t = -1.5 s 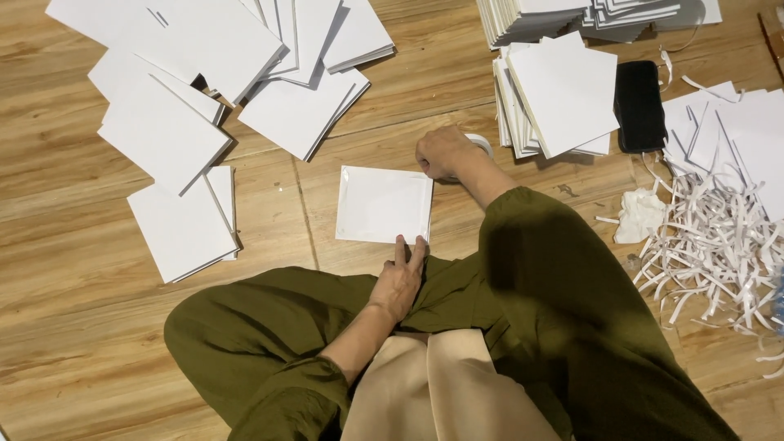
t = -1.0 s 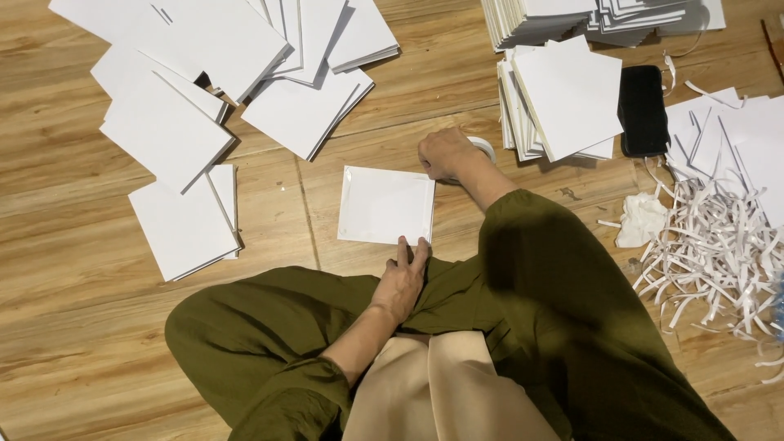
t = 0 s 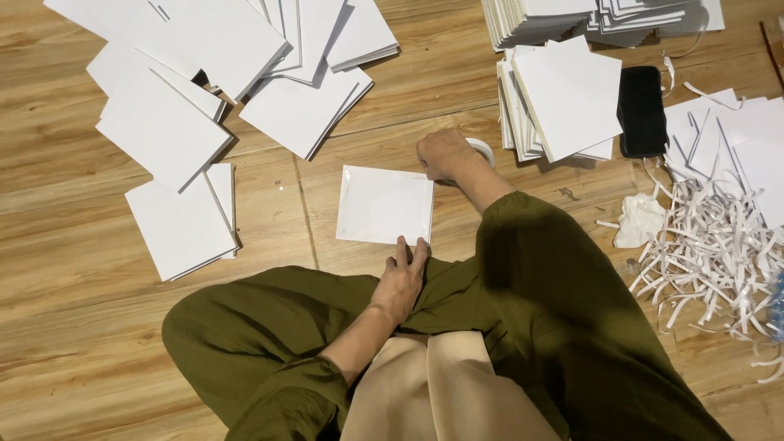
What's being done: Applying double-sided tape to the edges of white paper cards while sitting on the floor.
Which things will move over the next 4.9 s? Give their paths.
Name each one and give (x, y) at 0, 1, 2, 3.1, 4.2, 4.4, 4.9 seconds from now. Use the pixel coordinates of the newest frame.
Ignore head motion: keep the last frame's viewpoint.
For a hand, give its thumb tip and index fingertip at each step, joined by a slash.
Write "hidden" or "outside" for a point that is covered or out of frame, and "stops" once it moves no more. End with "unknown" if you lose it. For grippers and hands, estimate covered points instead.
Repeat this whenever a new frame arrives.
white paper card: (385, 205) (384, 204) (383, 183) stops
roll of white double-sided tape: (470, 159) (475, 175) (473, 220) (472, 203) (472, 231) (473, 228) (477, 224)
left hand: (408, 279)/(418, 245) (410, 265)/(411, 241) (438, 245)/(421, 200) (438, 257)/(427, 210) stops
right hand: (435, 169)/(431, 169) (441, 179)/(438, 177) (436, 197)/(436, 199) (430, 205)/(428, 205) (440, 211)/(440, 208) stops

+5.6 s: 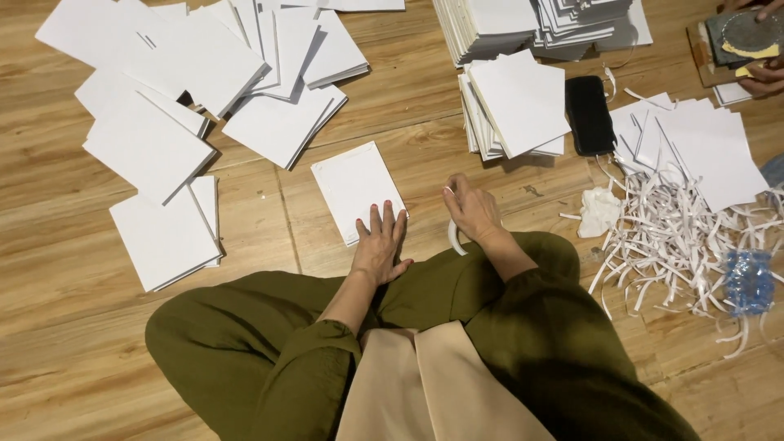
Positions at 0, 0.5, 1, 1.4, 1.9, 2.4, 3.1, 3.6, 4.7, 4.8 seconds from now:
white paper card: (359, 192) (359, 192) (359, 192) (359, 192) (355, 199) (377, 197) (362, 189) (381, 199) (361, 182) (366, 185)
left hand: (408, 262)/(402, 212) (386, 258)/(347, 213) (372, 274)/(351, 234) (359, 241)/(320, 223) (343, 235)/(322, 236) (353, 234)/(355, 240) (328, 210)/(328, 199) (346, 223)/(340, 209) (351, 231)/(338, 198) (364, 246)/(349, 203)
right hand: (445, 192)/(451, 188) (436, 196)/(458, 160) (415, 229)/(401, 213) (425, 208)/(421, 188) (400, 218)/(408, 211) (405, 220)/(408, 212) (419, 207)/(416, 193) (441, 198)/(438, 184) (409, 214)/(406, 202) (413, 214)/(409, 204)

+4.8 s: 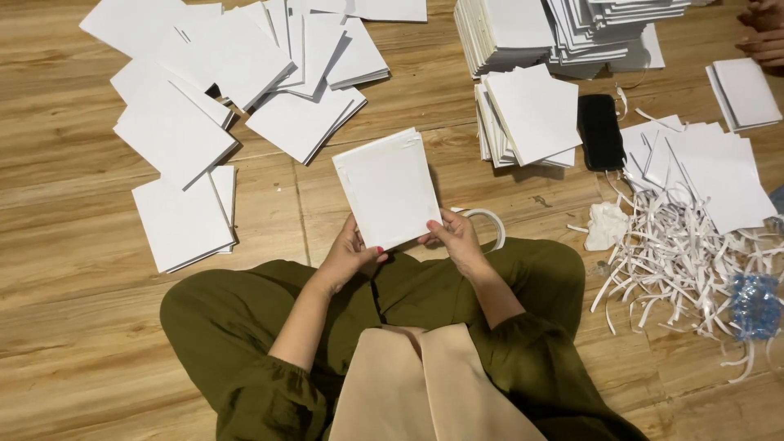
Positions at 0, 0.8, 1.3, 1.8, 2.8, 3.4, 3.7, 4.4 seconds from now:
white paper card: (387, 191) (386, 202) (624, 40) (426, 103) (412, 123) stops
roll of white double-sided tape: (480, 233) (480, 233) (480, 233) (480, 233) (480, 233) (488, 241) (471, 215) (263, 425)
white paper card: (533, 113) (533, 113) (533, 113) (533, 113) (363, 207) (361, 226) (407, 234) (397, 232)
left hand: (381, 250)/(369, 207) (372, 256)/(371, 220) (343, 224)/(341, 218) (356, 231)/(355, 223) (281, 222)/(306, 217) (333, 229)/(309, 201) (366, 259)/(378, 217) (413, 299)/(399, 306)
right hand: (430, 222)/(426, 212) (422, 227)/(419, 217) (616, 114)/(618, 106) (448, 154)/(452, 155) (409, 228)/(391, 210) (471, 235)/(489, 209) (490, 202)/(482, 190) (261, 396)/(281, 394)

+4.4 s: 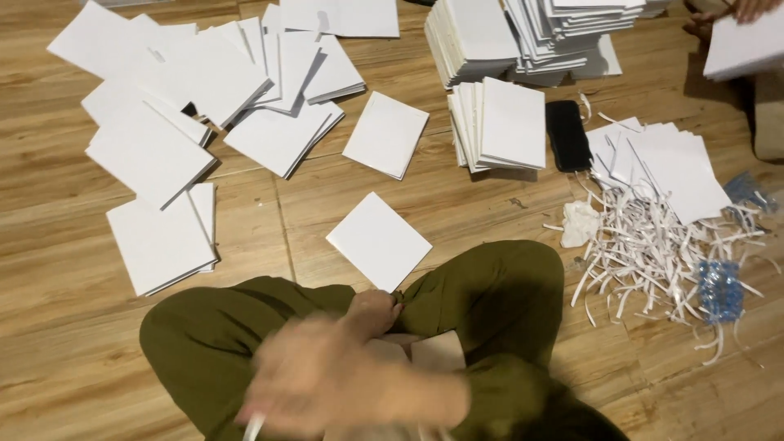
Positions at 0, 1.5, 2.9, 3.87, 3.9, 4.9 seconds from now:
roll of white double-sided tape: (255, 426) (359, 411) stops
right hand: (251, 405)/(271, 404) (317, 410)/(326, 407) (317, 410)/(319, 407) (318, 411)/(348, 408) stops

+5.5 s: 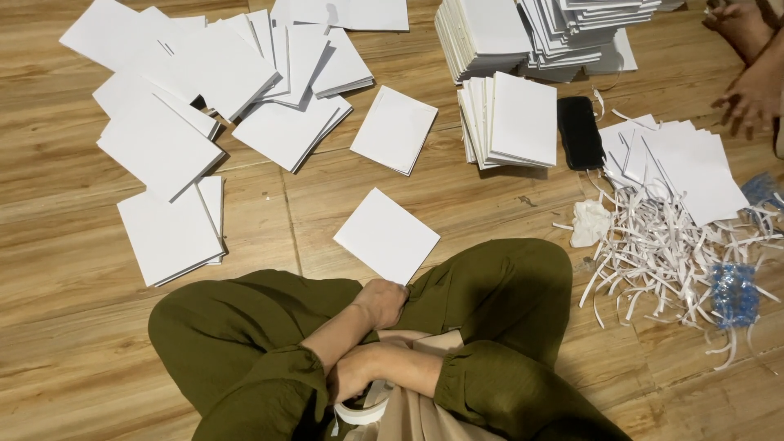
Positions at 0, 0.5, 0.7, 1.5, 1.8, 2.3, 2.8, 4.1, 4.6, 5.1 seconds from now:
roll of white double-sided tape: (361, 403) (361, 404) (361, 405) (361, 404) (362, 405) (361, 405) (361, 406) (389, 381) (382, 274) (352, 432)
left hand: (396, 303)/(391, 301) (396, 303)/(391, 301) (396, 303)/(390, 301) (397, 304)/(391, 300) (395, 304)/(391, 301) (395, 304)/(390, 302) (395, 305)/(390, 303) (399, 303)/(392, 299) (359, 238)/(354, 242) (415, 295)/(408, 284)
right hand: (325, 403)/(358, 399) (324, 403)/(354, 401) (326, 402)/(355, 400) (326, 403)/(356, 400) (324, 402)/(354, 401) (325, 403)/(337, 401) (325, 403)/(345, 401) (351, 370)/(360, 378) (376, 236)/(360, 246) (275, 421)/(234, 409)

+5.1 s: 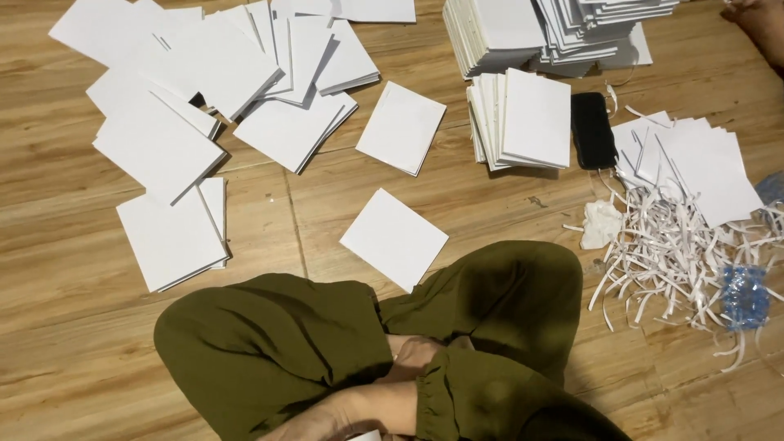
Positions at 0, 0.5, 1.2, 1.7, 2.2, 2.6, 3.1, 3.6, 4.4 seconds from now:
roll of white double-sided tape: (364, 436) (333, 354) (385, 243) (380, 249) (381, 251) (381, 251) (382, 253) (419, 217) (417, 215)
left hand: (426, 299)/(419, 287) (449, 357)/(444, 331) (343, 256)/(340, 251) (343, 259)/(340, 252) (343, 258)/(340, 251) (345, 258)/(340, 252) stops
right hand: (287, 426)/(246, 414) (278, 305)/(295, 330) (359, 235)/(360, 229) (355, 237)/(356, 232) (354, 238)/(355, 234) (355, 239)/(356, 235) (354, 239)/(358, 236) (389, 216)/(391, 211) (389, 200)/(390, 196)

